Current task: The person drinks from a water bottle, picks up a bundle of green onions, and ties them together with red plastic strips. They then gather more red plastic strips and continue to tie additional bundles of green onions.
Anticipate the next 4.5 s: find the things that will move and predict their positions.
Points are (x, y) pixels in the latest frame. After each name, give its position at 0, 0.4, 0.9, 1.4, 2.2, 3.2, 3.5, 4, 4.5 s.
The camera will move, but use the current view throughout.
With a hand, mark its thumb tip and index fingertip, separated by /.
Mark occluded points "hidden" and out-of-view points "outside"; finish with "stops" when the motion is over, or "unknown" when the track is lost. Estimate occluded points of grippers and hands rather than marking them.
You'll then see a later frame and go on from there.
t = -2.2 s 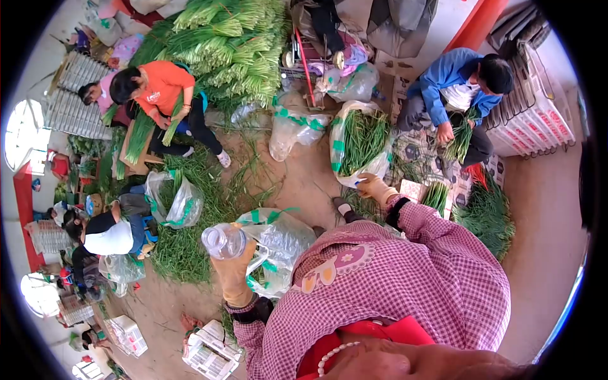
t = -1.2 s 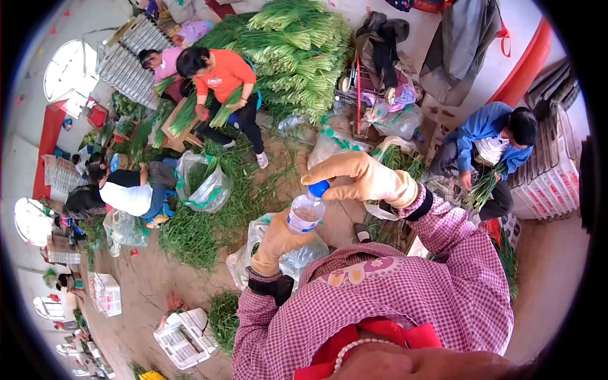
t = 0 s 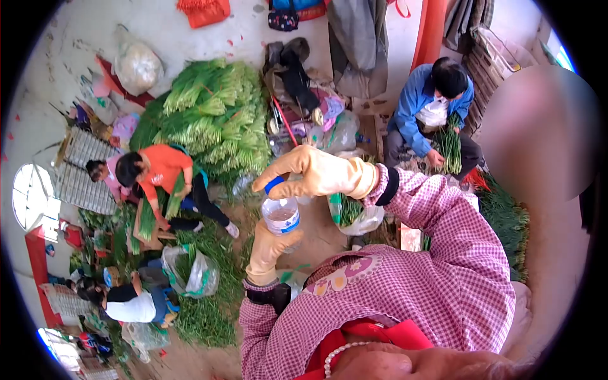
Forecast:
clear plastic water bottle: (281, 213) (311, 154) (339, 103) (412, 37) (395, 28) (428, 61) (431, 5) hidden hidden
blue bottle cap: (275, 184) (318, 113) (350, 76) (440, 22) (415, 22) (454, 65) (456, 6) outside hidden
red tote bag with loop handles: (399, 6) (399, 6) (399, 6) (399, 6) (399, 6) outside outside outside outside
gray apron: (359, 46) (359, 46) (359, 46) (359, 46) (359, 46) outside outside outside (350, 6)
left hand: (302, 230)/(293, 212) (326, 171)/(319, 157) (345, 127)/(346, 110) (335, 126)/(341, 123) outside outside outside outside outside
right hand: (275, 195)/(261, 185) (317, 121)/(309, 110) (345, 81)/(344, 71) (433, 23)/(434, 18) (409, 23)/(413, 20) (447, 64)/(450, 65) (453, 5)/(457, 5) outside (442, 107)/(445, 102)

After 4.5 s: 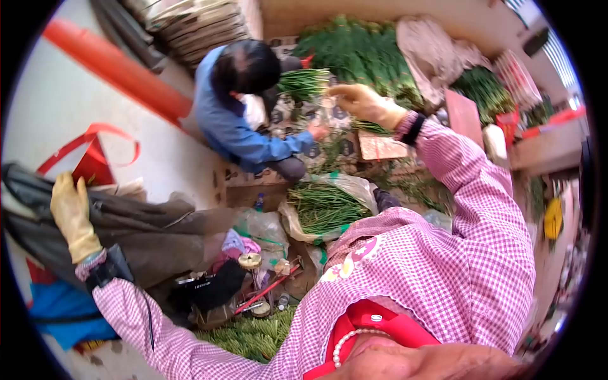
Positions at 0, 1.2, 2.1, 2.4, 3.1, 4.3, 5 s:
gray apron: (133, 228) (175, 218) stops
clear plastic bag with green print: hidden (427, 251) (427, 251) (427, 251) (427, 251) (457, 253) (458, 253)
left hand: (74, 178)/(68, 172) (423, 188)/(420, 173) (458, 200)/(457, 189) (473, 211)/(472, 201) (470, 196)/(470, 190) (472, 254)/(472, 251) (460, 254)/(456, 256)
right hand: (341, 100)/(328, 93) (470, 253)/(467, 255) (459, 279)/(455, 278) (455, 288)/(453, 287) (457, 280)/(453, 279) (483, 270)/(479, 268) (483, 276)/(480, 272)

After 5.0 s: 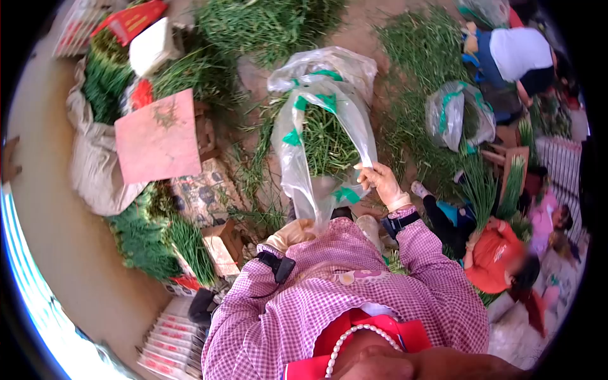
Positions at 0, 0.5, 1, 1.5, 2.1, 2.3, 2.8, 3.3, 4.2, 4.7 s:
clear plastic bag with green print: (323, 142) (316, 138) (314, 138) (302, 134) (299, 114) stops
single red plastic strip: hidden hidden hidden hidden hidden (210, 164) (210, 164) (210, 164) (210, 164) (211, 182)
left hand: (314, 234)/(320, 226) (332, 231)/(327, 202) (275, 281)/(272, 274) (275, 281)/(275, 276) (192, 252)/(191, 247) (201, 245)/(198, 238) (193, 238)/(190, 235) (193, 237)/(190, 235) (196, 237)/(193, 236) (185, 236)/(185, 233)
right hand: (366, 166)/(357, 166) (320, 184)/(319, 185) (330, 170)/(336, 174) (286, 163)/(288, 148) (153, 218)/(158, 215) (144, 215)/(149, 212) (167, 185)/(167, 180) (165, 195)/(167, 193) (168, 194)/(169, 193) (160, 215)/(163, 215)

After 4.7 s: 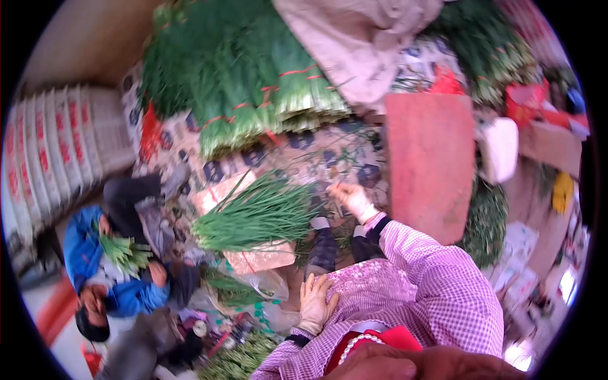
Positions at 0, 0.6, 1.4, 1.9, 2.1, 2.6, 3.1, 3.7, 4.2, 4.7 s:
single red plastic strip: (333, 190) (304, 240) (308, 163) (342, 68) (352, 81) (358, 112) (361, 122) (363, 133) (367, 106) (357, 86)
small reddish wooden table: (429, 161) (429, 161) (429, 161) (424, 175) (426, 176) (443, 199) (442, 218) (468, 207) stops
left hand: (338, 294)/(333, 280) (369, 277)/(381, 268) (408, 204)/(409, 208) (418, 97)/(410, 101) (418, 98)/(414, 105) (446, 141)/(441, 148) (437, 189)/(435, 195) (447, 146)/(445, 150) (447, 89)/(443, 92) (440, 66)/(439, 70)
right hand: (332, 188)/(329, 188) (415, 285)/(400, 285) (437, 262)/(432, 256) (434, 238)/(429, 235) (437, 240)/(429, 240) (453, 259)/(443, 252) (457, 261)/(450, 261) (499, 175)/(503, 169) (444, 115)/(442, 116) (421, 116)/(424, 119)

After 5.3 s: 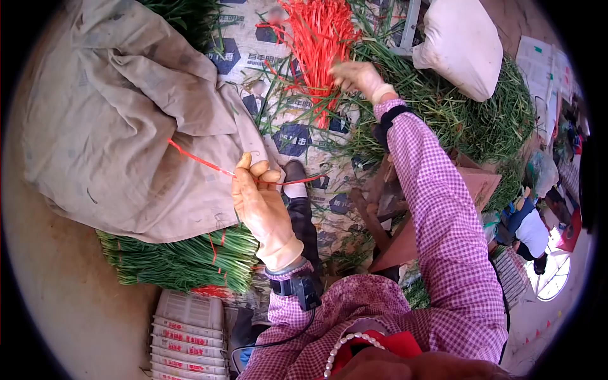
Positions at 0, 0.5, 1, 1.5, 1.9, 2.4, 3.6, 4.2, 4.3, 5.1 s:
single red plastic strip: (237, 177) (238, 162) (220, 160) (204, 165) (219, 176) (252, 175) hidden hidden hidden hidden
bundle of red plastic strips: (317, 46) (317, 46) (317, 46) (320, 42) (338, 47) (329, 65) (226, 181) (205, 187) (207, 187) (198, 186)
left hand: (240, 172)/(245, 153) (244, 158)/(249, 140) (226, 156)/(233, 140) (212, 163)/(221, 147) (223, 174)/(235, 156) (263, 176)/(273, 160) (251, 177)/(266, 171) (226, 183)/(237, 201) (229, 183)/(238, 202) (213, 184)/(224, 193)
right hand: (334, 70)/(331, 74) (343, 76)/(344, 86) (286, 73)/(335, 52) (326, 68)/(342, 49) (330, 72)/(322, 67) (334, 94)/(330, 77) (287, 219)/(275, 190) (307, 129)/(303, 141) (297, 141)/(291, 158) (286, 112)/(281, 112)

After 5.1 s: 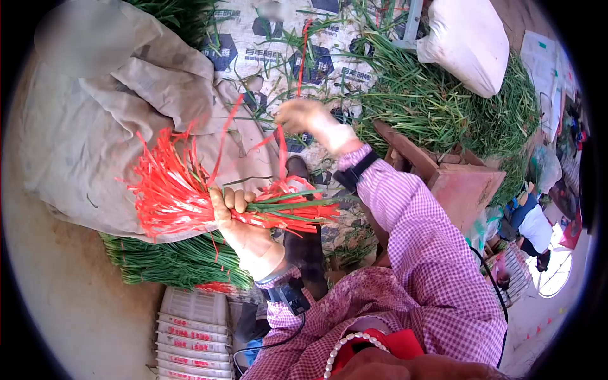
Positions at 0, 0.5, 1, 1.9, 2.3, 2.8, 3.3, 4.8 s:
bundle of red plastic strips: (193, 193) (179, 176) (206, 206) outside outside outside outside (311, 358)
single red plastic strip: (302, 62) (297, 73) (351, 150) outside hidden hidden hidden hidden
left hand: (209, 189)/(221, 198) (194, 183)/(207, 181) (231, 208)/(238, 216) outside outside outside outside (306, 340)/(299, 334)
right hand: (284, 111)/(279, 110) (300, 83)/(307, 82) (347, 100)/(335, 97) outside outside outside outside outside/(308, 379)

